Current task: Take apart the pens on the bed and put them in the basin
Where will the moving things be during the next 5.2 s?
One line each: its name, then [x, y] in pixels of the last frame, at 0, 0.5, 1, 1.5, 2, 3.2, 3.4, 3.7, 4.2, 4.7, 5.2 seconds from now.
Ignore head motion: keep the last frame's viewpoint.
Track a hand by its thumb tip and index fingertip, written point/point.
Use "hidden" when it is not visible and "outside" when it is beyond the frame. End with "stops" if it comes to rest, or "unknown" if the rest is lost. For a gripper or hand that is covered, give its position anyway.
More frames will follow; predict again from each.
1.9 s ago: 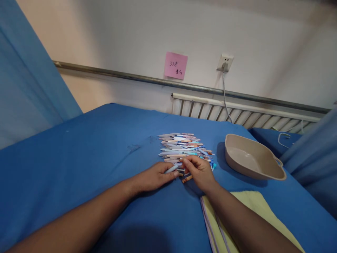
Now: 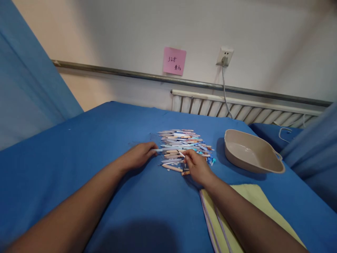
light blue pen barrel: [159, 150] [160, 156] [160, 154] [160, 151] [161, 150] [164, 154] [165, 153] [164, 152] [166, 156] [168, 160] [173, 164]
thin white pen refill: [182, 154] [179, 157] [177, 158] [176, 159] [176, 159] [174, 160] hidden hidden hidden hidden [182, 156]
left hand: [158, 152]/[159, 153] [162, 160]/[165, 159] [163, 158]/[162, 159] [169, 157]/[168, 159] [169, 157]/[167, 158] [173, 160]/[169, 161] [174, 159]/[169, 159] [172, 158]/[170, 158] [170, 158]/[172, 161] [170, 162]/[174, 161] [175, 168]/[179, 168]
right hand: [185, 159]/[181, 157] [182, 160]/[180, 161] [180, 162]/[178, 163] [180, 162]/[177, 163] [180, 162]/[178, 163] [180, 165]/[173, 162] [179, 167]/[170, 160] [182, 163]/[173, 157] [183, 163]/[174, 159] [182, 165]/[174, 162] [181, 161]/[179, 165]

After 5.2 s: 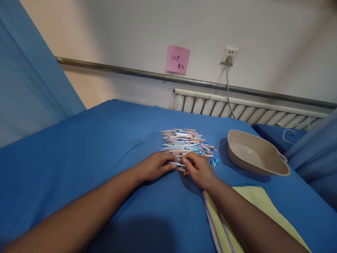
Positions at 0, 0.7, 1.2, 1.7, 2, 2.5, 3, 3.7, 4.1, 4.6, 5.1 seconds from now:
light blue pen barrel: [175, 164] [183, 174] [177, 153] [177, 151] [177, 151] [178, 153] [180, 156] [175, 163] [177, 164] [172, 161] [171, 157]
thin white pen refill: [185, 155] [193, 173] [182, 147] [181, 147] [182, 146] [183, 149] [187, 152] hidden hidden hidden hidden
peach pen upper barrel with orange end: [186, 173] [186, 171] [186, 170] [186, 166] [189, 150] [191, 149] [193, 151] [191, 159] stops
left hand: [177, 168]/[181, 168] [188, 177]/[187, 182] [180, 156]/[180, 161] [179, 155]/[178, 159] [180, 154]/[178, 158] [181, 157]/[180, 160] [182, 161]/[180, 162] [182, 166]/[181, 169] [184, 166]/[183, 170] [181, 166]/[179, 161] [179, 161]/[175, 157]
right hand: [183, 161]/[182, 164] [201, 149]/[182, 150] [187, 171]/[189, 168] [186, 168]/[185, 165] [190, 152]/[186, 153] [194, 147]/[194, 153] [194, 150]/[194, 153] [185, 161]/[186, 161] [184, 165]/[184, 163] [185, 163]/[183, 163] [186, 161]/[184, 160]

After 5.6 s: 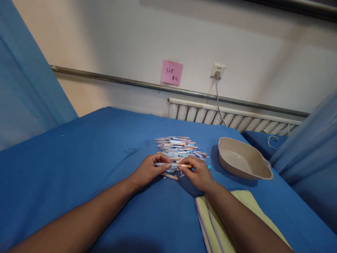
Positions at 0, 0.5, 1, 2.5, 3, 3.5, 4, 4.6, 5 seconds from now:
peach pen upper barrel with orange end: [185, 166] [186, 165] [186, 165] [183, 162] [184, 165] [183, 168] [175, 159] [174, 153] [172, 153]
left hand: [172, 166]/[169, 165] [171, 166]/[168, 162] [172, 167]/[169, 161] [171, 162]/[167, 161] [173, 166]/[168, 164] [172, 171]/[174, 169] [172, 164]/[172, 166] [169, 160]/[171, 163] [169, 157]/[171, 162]
right hand: [181, 168]/[179, 167] [181, 166]/[181, 167] [181, 166]/[181, 167] [183, 163]/[183, 165] [179, 167]/[178, 166] [179, 170]/[179, 173] [190, 155]/[189, 161] [208, 162]/[210, 161] [204, 166]/[204, 164]

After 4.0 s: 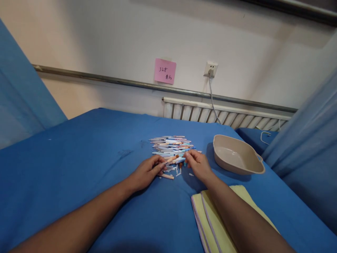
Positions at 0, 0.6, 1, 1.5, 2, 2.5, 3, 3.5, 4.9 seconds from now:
light blue pen barrel: [159, 166] [157, 166] [156, 168] [160, 166] [164, 168] [164, 169] [164, 169] [163, 171] [165, 172]
peach pen upper barrel with orange end: [170, 160] [168, 153] [167, 153] [170, 157] [173, 163] [173, 164] [172, 164] [172, 166] [173, 167]
teal pen top: hidden hidden hidden [189, 155] [182, 158] [182, 159] [181, 158] [181, 161] [182, 161]
left hand: [166, 164]/[167, 166] [164, 160]/[166, 164] [163, 157]/[166, 163] [167, 161]/[167, 167] [170, 167]/[169, 172] [170, 168]/[169, 173] [169, 167]/[168, 175] [171, 170]/[169, 174] [172, 172]/[170, 177]
right hand: [185, 154]/[184, 160] [203, 160]/[206, 159] [200, 165]/[200, 162] [190, 154]/[190, 153] [186, 154]/[186, 152] [185, 155]/[185, 153] [183, 157]/[184, 155] [181, 159]/[186, 163] [183, 158]/[185, 166]

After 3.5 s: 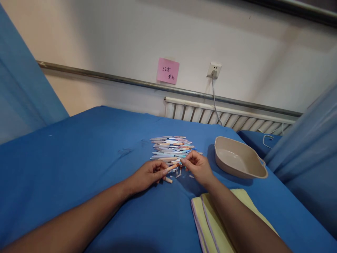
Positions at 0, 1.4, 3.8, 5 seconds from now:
light blue pen barrel: [163, 171] [165, 173] [230, 164] [230, 164]
peach pen upper barrel with orange end: [173, 167] [174, 169] [241, 168] [241, 168]
teal pen top: [181, 162] [183, 162] [251, 171] [251, 171]
left hand: [171, 171]/[169, 175] [172, 173]/[170, 178] [214, 145]/[214, 145] [167, 179]/[166, 179]

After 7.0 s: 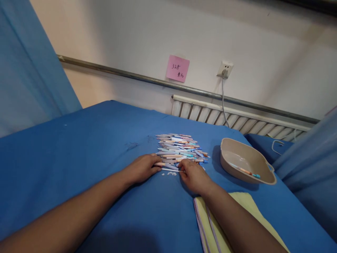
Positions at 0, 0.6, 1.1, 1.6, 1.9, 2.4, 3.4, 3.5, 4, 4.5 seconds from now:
peach pen barrel: [160, 164] [162, 165] [162, 161] [157, 162] [159, 163] [160, 160] [164, 165] [164, 165] [167, 171] [161, 180]
thin white pen refill: [172, 170] [172, 170] [177, 166] [181, 164] [181, 164] [182, 163] [188, 157] [188, 157] [183, 162] [183, 163]
left hand: [161, 169]/[163, 169] [162, 168]/[161, 168] [167, 166]/[167, 167] [160, 166]/[160, 167] [161, 168]/[163, 169] [164, 165]/[164, 167] [169, 168]/[175, 168] [170, 168]/[175, 168] [170, 168]/[171, 178] [174, 173]/[173, 180]
right hand: [183, 173]/[179, 168] [181, 172]/[180, 171] [177, 167]/[177, 166] [181, 161]/[182, 164] [180, 161]/[181, 164] [182, 159]/[183, 162] [190, 153]/[189, 156] [190, 153]/[189, 156] [187, 156]/[185, 161] [191, 154]/[187, 160]

